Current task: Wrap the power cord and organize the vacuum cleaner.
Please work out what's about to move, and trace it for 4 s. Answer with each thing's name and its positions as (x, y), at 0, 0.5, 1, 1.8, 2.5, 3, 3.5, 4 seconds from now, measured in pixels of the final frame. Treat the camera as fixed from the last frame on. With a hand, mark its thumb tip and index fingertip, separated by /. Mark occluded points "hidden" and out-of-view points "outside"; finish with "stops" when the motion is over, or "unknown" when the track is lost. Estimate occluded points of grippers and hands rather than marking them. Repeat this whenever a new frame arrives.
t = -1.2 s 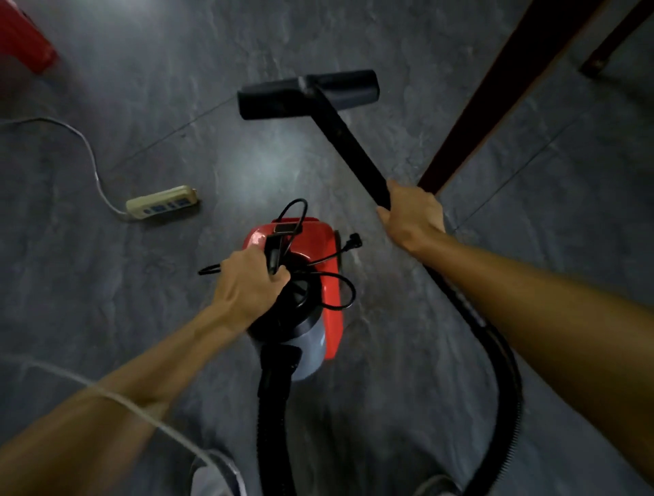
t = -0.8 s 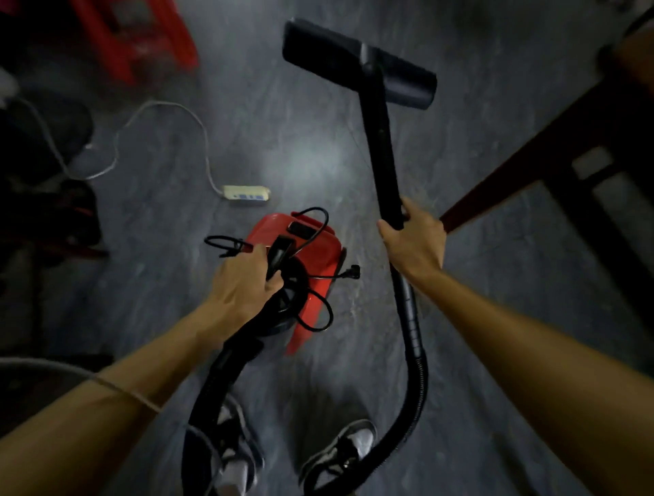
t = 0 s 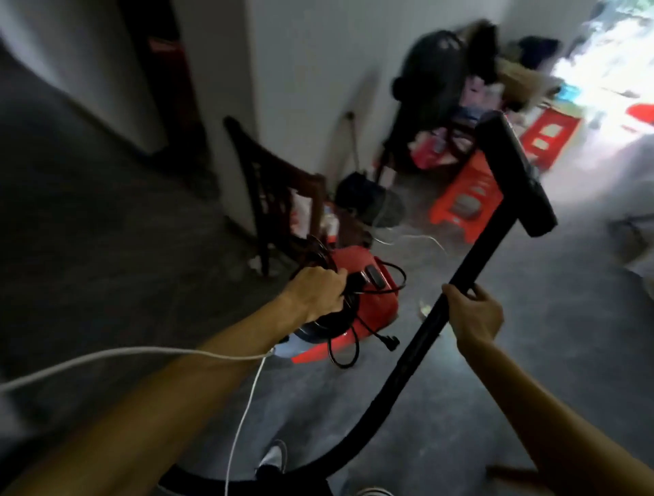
red and black vacuum cleaner body: (339, 304) outside outside hidden outside outside outside outside
black vacuum wand with floor nozzle and hose: (468, 274) (278, 390) outside outside outside outside outside outside
left hand: (341, 290)/(337, 277) outside outside unknown
right hand: (443, 284)/(457, 278) (260, 400)/(276, 376) outside outside outside outside outside outside

